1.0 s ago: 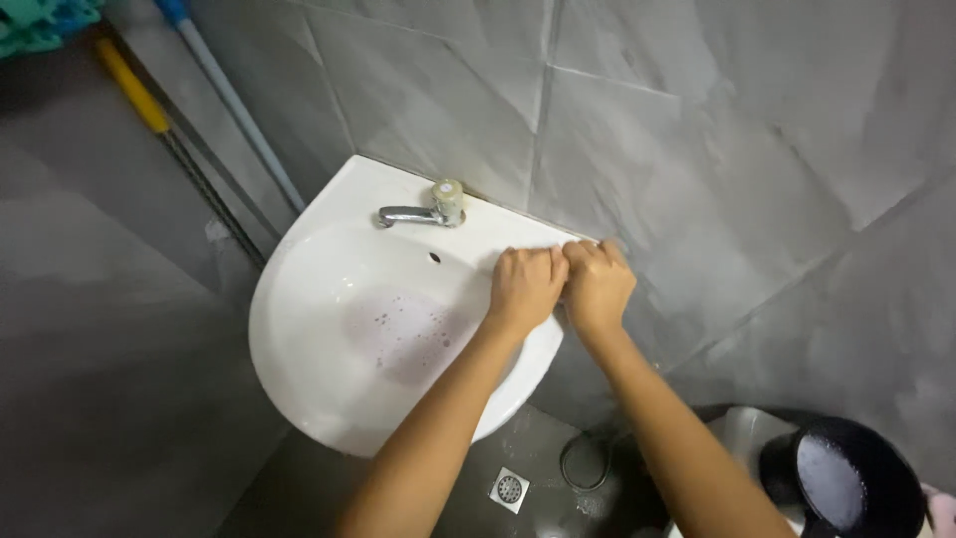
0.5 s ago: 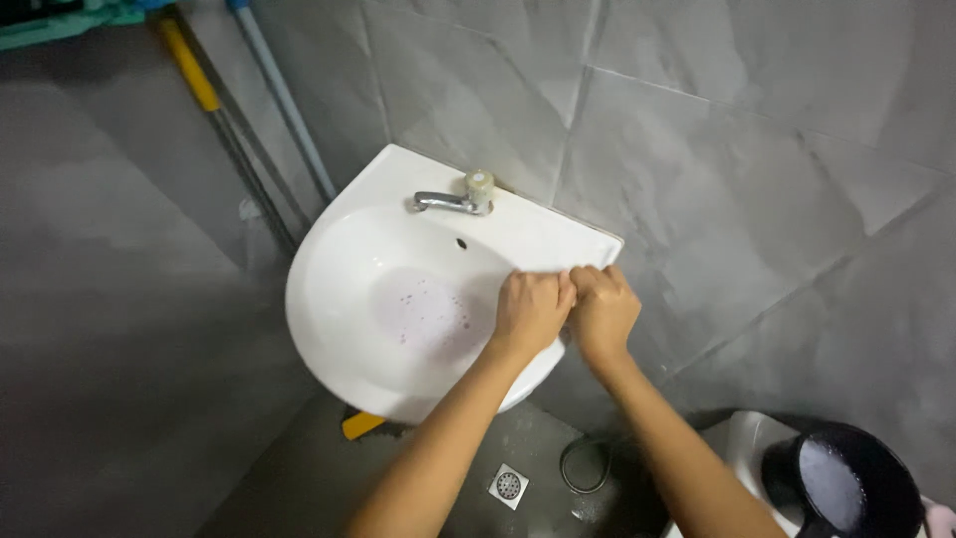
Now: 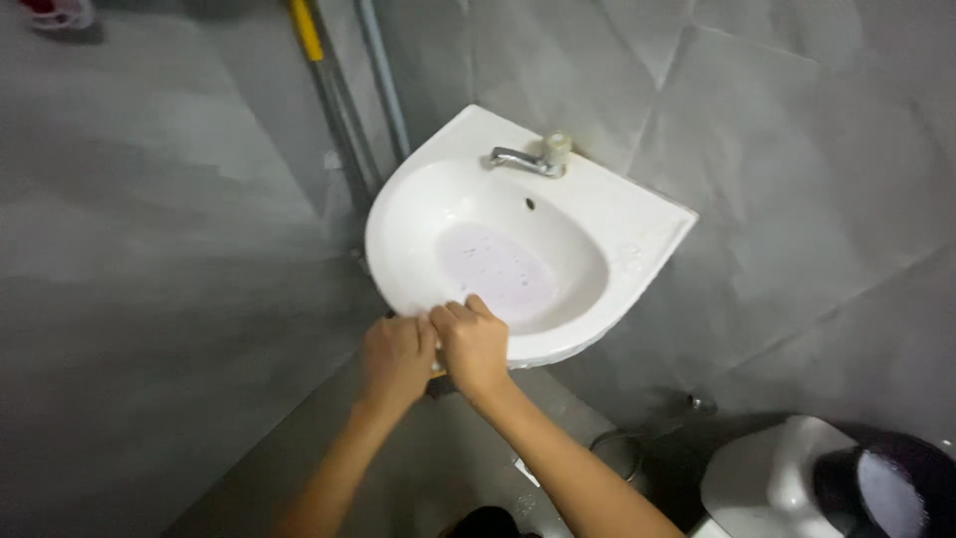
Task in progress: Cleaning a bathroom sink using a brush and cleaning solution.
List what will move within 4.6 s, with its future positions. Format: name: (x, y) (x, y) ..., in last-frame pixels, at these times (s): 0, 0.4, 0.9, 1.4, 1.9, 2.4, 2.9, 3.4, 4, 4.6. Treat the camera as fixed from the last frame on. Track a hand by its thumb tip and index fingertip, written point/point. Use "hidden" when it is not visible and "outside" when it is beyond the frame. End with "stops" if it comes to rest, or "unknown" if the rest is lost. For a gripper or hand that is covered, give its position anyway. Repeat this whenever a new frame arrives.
small blue scrub brush: (438, 363) (571, 348) (671, 264) (667, 266) (528, 360) (502, 358) (669, 281) (671, 255) (646, 223) (624, 181)
left hand: (426, 315)/(425, 349) (573, 317)/(558, 332) (684, 209)/(661, 238) (678, 214)/(652, 242) (533, 314)/(517, 339) (498, 316)/(485, 340) (680, 233)/(654, 262) (682, 203)/(658, 231) (657, 179)/(638, 205) (632, 152)/(618, 172)
right hand: (448, 332)/(446, 330) (574, 312)/(566, 308) (677, 209)/(684, 232) (671, 222)/(677, 230) (532, 322)/(534, 327) (504, 322)/(506, 321) (673, 231)/(680, 253) (680, 200)/(682, 210) (653, 183)/(661, 194) (628, 154)/(637, 156)

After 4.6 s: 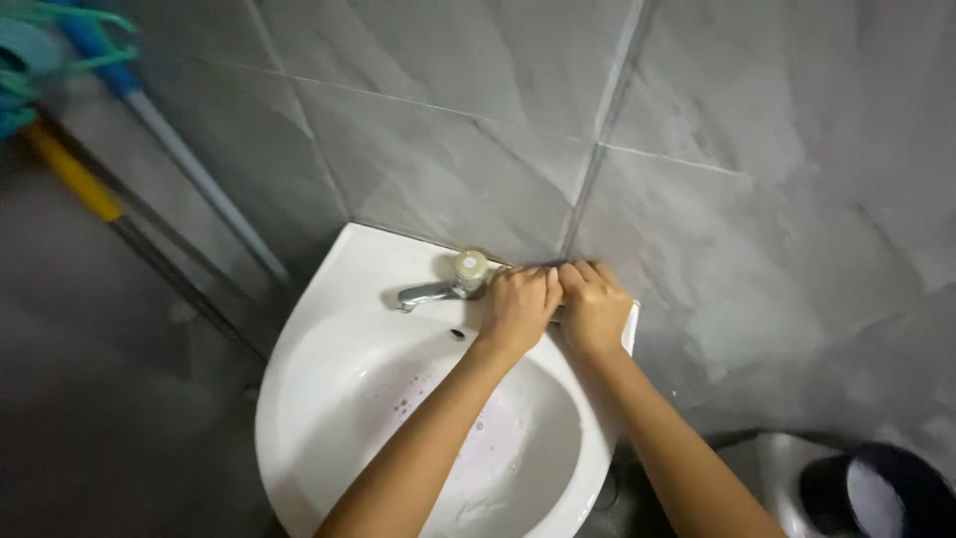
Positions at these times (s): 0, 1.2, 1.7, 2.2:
small blue scrub brush: (557, 309) (534, 335) (500, 314) (561, 315)
left hand: (555, 273)/(545, 290) (534, 301)/(519, 325) (494, 289)/(485, 305) (551, 292)/(537, 303)
right hand: (554, 283)/(565, 287) (531, 304)/(545, 315) (487, 294)/(498, 291) (537, 287)/(552, 285)

